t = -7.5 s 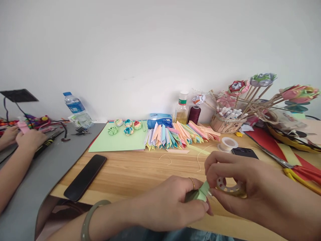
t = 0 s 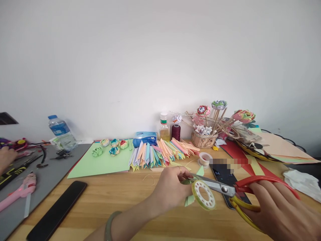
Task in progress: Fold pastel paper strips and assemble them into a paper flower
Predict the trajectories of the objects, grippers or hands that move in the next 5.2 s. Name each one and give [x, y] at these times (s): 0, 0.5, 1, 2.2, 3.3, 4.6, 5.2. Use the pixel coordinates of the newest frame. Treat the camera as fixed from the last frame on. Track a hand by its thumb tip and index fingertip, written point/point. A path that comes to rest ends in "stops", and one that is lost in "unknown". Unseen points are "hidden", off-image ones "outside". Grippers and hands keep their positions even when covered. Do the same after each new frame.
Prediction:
green and peach folded paper flower: [195, 185] [183, 174] [178, 175] [169, 177] [173, 164] stops
clear tape roll with perforated white core: [204, 195] [193, 197] stops
left hand: [202, 189]/[195, 182] [185, 166]/[187, 175] [175, 160]/[182, 176] [164, 161]/[166, 162] [173, 163]/[174, 165] [171, 164]/[171, 162] [167, 166]/[169, 150]

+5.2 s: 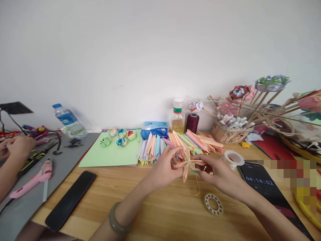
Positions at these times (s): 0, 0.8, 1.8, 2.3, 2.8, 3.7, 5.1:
green and peach folded paper flower: [188, 163] [190, 171] [183, 190] [183, 196] [187, 193] [188, 189] [185, 193]
left hand: [182, 168]/[185, 148] [186, 165]/[188, 167] [180, 172]/[173, 185] [182, 190]/[189, 191] [184, 191]/[187, 192] [181, 192]/[186, 194] [184, 188]/[184, 189]
right hand: [202, 172]/[190, 166] [196, 168]/[189, 169] [214, 189]/[209, 183] [191, 200]/[190, 206] [197, 196]/[197, 206] [192, 196]/[192, 203] [188, 191]/[187, 194]

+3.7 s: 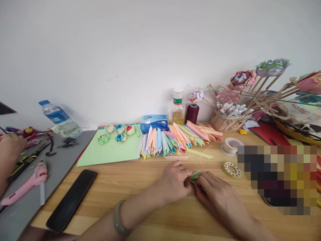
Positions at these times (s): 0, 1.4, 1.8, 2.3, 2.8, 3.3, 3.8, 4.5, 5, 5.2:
green and peach folded paper flower: [194, 177] [191, 181] [194, 197] [194, 197] [186, 173] [189, 165] [190, 172] [193, 175] [189, 175] [189, 177]
left hand: [186, 181]/[191, 182] [190, 177]/[189, 178] [185, 165]/[189, 164] [190, 183]/[190, 175] [191, 172]/[188, 166] [191, 168]/[190, 161] [190, 169]/[195, 166] [195, 176]/[194, 172] [195, 180]/[188, 174] [195, 184]/[187, 177]
right hand: [198, 183]/[199, 190] [194, 179]/[192, 183] [199, 165]/[197, 169] [192, 177]/[193, 180] [187, 166]/[185, 164] [191, 166]/[188, 162] [197, 176]/[193, 173] [201, 176]/[202, 184] [193, 174]/[196, 177] [190, 180]/[194, 179]

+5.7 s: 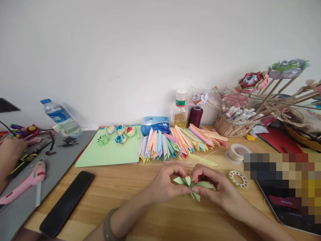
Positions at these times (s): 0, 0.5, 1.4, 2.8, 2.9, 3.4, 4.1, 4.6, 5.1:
green and peach folded paper flower: [192, 185] [191, 184] [193, 181] [190, 189] [190, 187] [189, 190] [188, 191] [188, 193] [187, 194]
left hand: [195, 192]/[186, 183] [196, 190]/[188, 183] [195, 187]/[193, 183] [196, 196]/[185, 184] [196, 194]/[185, 181] [191, 187]/[187, 181] [189, 186]/[187, 179] [191, 183]/[186, 177] [189, 185]/[183, 178]
right hand: [191, 187]/[195, 186] [191, 184]/[193, 184] [194, 182]/[196, 183] [189, 186]/[195, 183] [190, 185]/[195, 180] [188, 182]/[192, 180] [187, 182]/[191, 179] [186, 179]/[191, 180] [185, 180]/[188, 178]

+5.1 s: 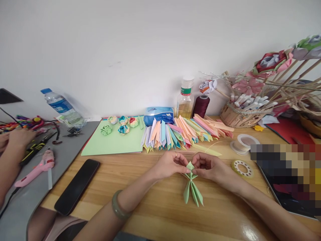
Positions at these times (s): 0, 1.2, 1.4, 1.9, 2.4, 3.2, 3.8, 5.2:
green and peach folded paper flower: [192, 181] [196, 178] [195, 170] [193, 161] [193, 160] [194, 160] [195, 161] [203, 180]
left hand: [194, 173]/[188, 167] [191, 162]/[192, 153] [193, 162]/[190, 161] [190, 163]/[191, 165] [187, 161]/[188, 163] [186, 160]/[186, 162] [187, 160]/[185, 162] [205, 179]/[206, 175]
right hand: [190, 169]/[193, 167] [199, 166]/[195, 170] [201, 165]/[196, 168] [196, 161]/[200, 167] [197, 159]/[201, 166] [199, 157]/[202, 164] [202, 155]/[201, 165] [204, 159]/[198, 156]

